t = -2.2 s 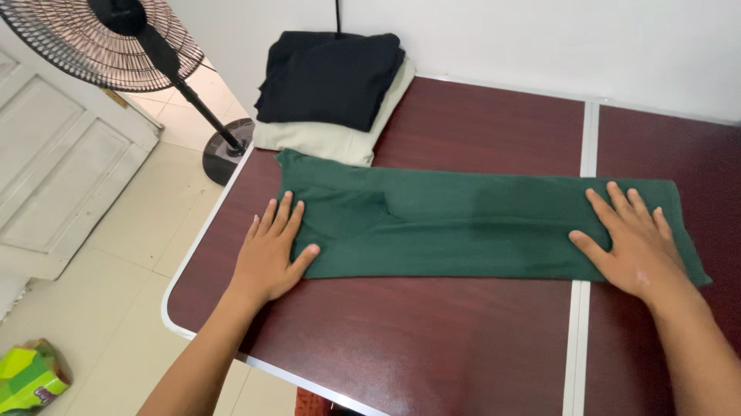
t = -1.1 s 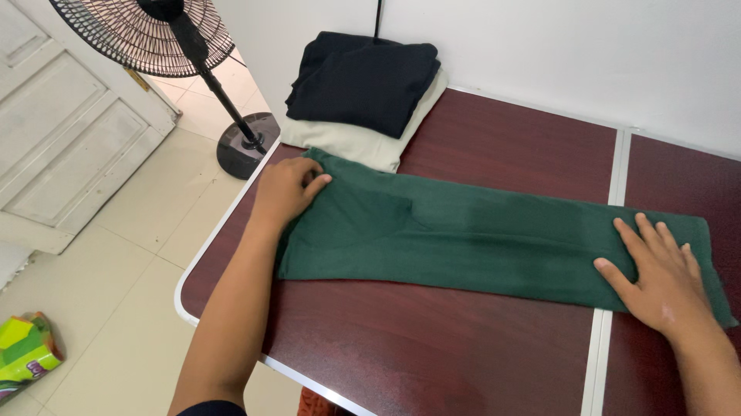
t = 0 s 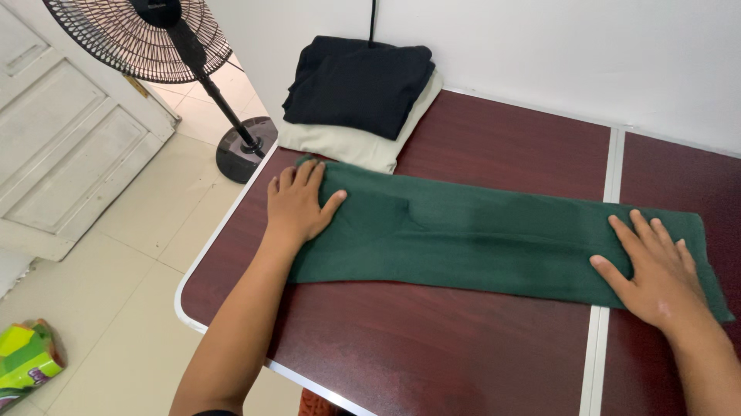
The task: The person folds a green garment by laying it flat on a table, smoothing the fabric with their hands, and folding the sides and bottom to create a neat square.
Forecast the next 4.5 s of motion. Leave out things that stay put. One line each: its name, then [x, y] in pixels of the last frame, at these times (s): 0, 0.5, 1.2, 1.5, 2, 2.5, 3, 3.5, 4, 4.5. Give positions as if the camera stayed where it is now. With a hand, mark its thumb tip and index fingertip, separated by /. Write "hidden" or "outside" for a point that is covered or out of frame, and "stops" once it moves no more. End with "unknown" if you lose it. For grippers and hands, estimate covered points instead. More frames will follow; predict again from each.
green garment: [484, 240] [481, 240] [483, 237] [483, 237] [483, 237] [481, 235] [483, 235] [481, 239] [435, 230] [423, 232]
left hand: [344, 193]/[321, 163] [323, 186]/[303, 164] [382, 224]/[373, 181] [380, 222]/[371, 178] [379, 223]/[373, 179] [378, 223]/[372, 181] [379, 223]/[373, 180] [379, 227]/[371, 183] [378, 227]/[368, 182] [387, 236]/[392, 200]
right hand: [592, 260]/[619, 222] [592, 258]/[617, 221] [616, 241]/[648, 209] [557, 251]/[574, 208] [634, 233]/[675, 207] [682, 250]/[719, 257] [681, 247]/[708, 252] [712, 273]/[690, 246] [525, 254]/[513, 191] [487, 271]/[477, 227]

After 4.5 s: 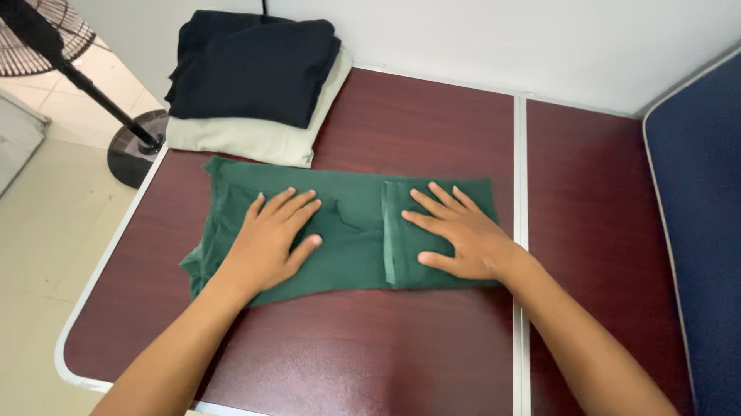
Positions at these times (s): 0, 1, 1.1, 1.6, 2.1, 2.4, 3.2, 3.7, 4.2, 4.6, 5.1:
green garment: [353, 231] [501, 227] [501, 223] [477, 232] [481, 234] [479, 229] [469, 214] [452, 210] [452, 215] [450, 206] [454, 207]
left hand: [317, 242]/[316, 202] [422, 237]/[431, 188] [421, 216]/[430, 177] [402, 181]/[410, 137] [452, 266]/[438, 262] [445, 240]/[432, 242] [433, 210]/[402, 190] [417, 221]/[391, 183] [416, 265]/[380, 275] [419, 338]/[398, 316] [427, 322]/[412, 328]
right hand: [422, 259]/[406, 216] [546, 279]/[555, 238] [540, 278]/[554, 233] [493, 328]/[509, 267] [521, 242]/[526, 244] [525, 213]/[528, 212] [501, 215]/[509, 195] [497, 227]/[496, 203] [502, 232]/[509, 212] [507, 310]/[509, 260] [519, 319]/[511, 293]

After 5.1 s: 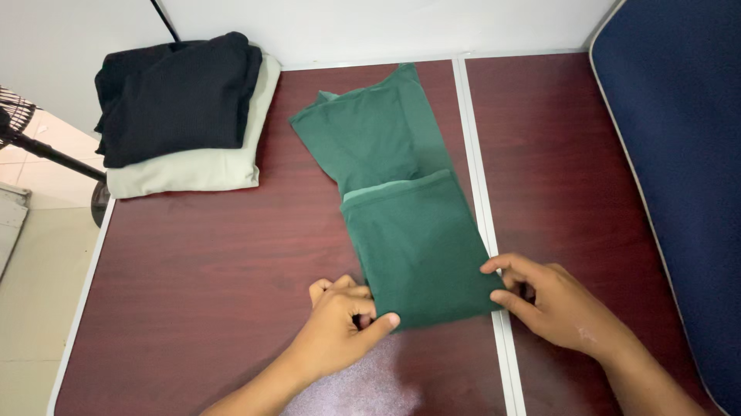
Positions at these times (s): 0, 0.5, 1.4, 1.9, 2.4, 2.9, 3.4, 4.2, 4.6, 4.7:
left hand: [393, 323]/[381, 332] [387, 337]/[354, 339] [455, 292]/[405, 222] [448, 290]/[409, 223] [344, 197]/[333, 215] [360, 203]/[342, 217] [354, 206]/[343, 207] [354, 197]/[344, 196] [372, 217]/[363, 204] [421, 262]/[390, 205]
right hand: [490, 297]/[480, 270] [489, 298]/[483, 275] [398, 285]/[401, 221] [399, 286]/[405, 218] [380, 325]/[394, 292] [380, 340]/[388, 336] [380, 345]/[390, 333] [379, 345]/[391, 333] [393, 286]/[399, 268] [403, 262]/[401, 211]

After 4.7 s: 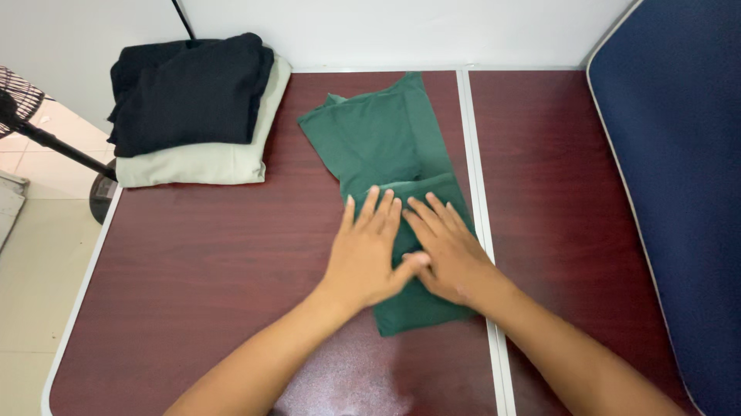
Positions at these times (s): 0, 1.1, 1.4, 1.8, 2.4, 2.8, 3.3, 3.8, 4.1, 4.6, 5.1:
left hand: [423, 257]/[396, 201] [412, 253]/[397, 197] [433, 269]/[419, 195] [428, 271]/[410, 205] [424, 260]/[397, 198] [409, 254]/[387, 194] [463, 345]/[449, 264] [414, 357]/[413, 281] [391, 274]/[369, 214] [368, 215]/[348, 169] [375, 220]/[362, 168]
right hand: [406, 257]/[406, 208] [434, 227]/[457, 176] [399, 267]/[386, 222] [429, 248]/[434, 190] [425, 259]/[421, 201] [446, 220]/[462, 172] [400, 306]/[401, 245] [436, 310]/[440, 241] [413, 269]/[415, 211] [437, 223]/[449, 174] [415, 263]/[408, 210]

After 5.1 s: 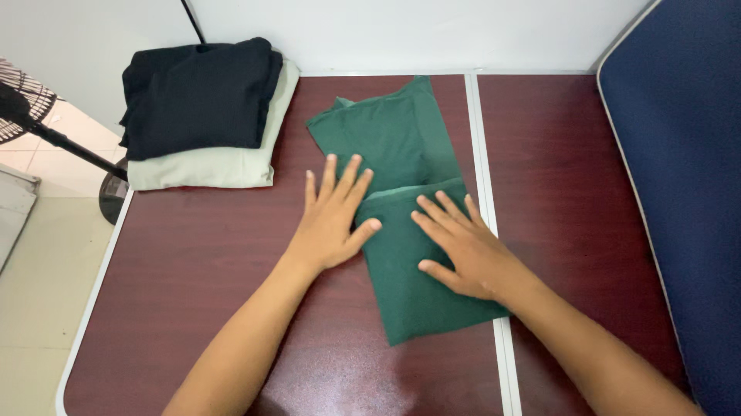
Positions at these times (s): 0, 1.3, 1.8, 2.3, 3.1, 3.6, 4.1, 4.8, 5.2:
left hand: [380, 224]/[367, 171] [416, 272]/[416, 208] [403, 248]/[398, 194] [378, 227]/[373, 189] [357, 209]/[354, 211] [356, 204]/[352, 208] [354, 203]/[351, 207] [358, 201]/[352, 195] [427, 318]/[422, 234]
right hand: [421, 267]/[413, 213] [416, 261]/[416, 209] [443, 239]/[447, 188] [446, 226]/[456, 180] [417, 265]/[408, 219] [418, 264]/[408, 217] [433, 236]/[438, 188] [442, 227]/[448, 180] [427, 263]/[428, 208]

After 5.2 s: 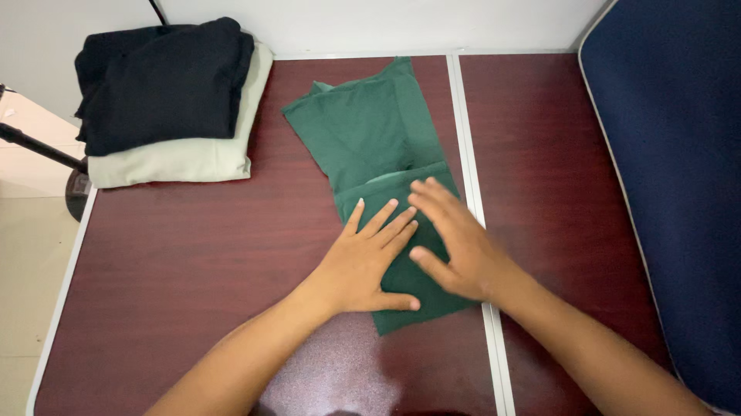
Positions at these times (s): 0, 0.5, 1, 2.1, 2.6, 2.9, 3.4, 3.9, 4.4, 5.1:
green garment: [390, 191] [390, 191] [390, 191] [409, 199] [404, 201] stops
left hand: [418, 308]/[411, 223] [393, 290]/[392, 216] [396, 374]/[408, 303] [346, 139]/[338, 128] [354, 159]/[330, 130] [359, 159]/[337, 123] [418, 181]/[394, 142] [423, 203]/[393, 147] [384, 177]/[352, 137] [372, 172]/[347, 135]
right hand: [416, 253]/[417, 196] [454, 291]/[448, 230] [498, 312]/[489, 287] [454, 131]/[475, 101] [439, 158]/[458, 108] [446, 152]/[439, 130] [381, 179]/[404, 128] [381, 200]/[393, 148] [424, 175]/[453, 128] [410, 178]/[426, 135]

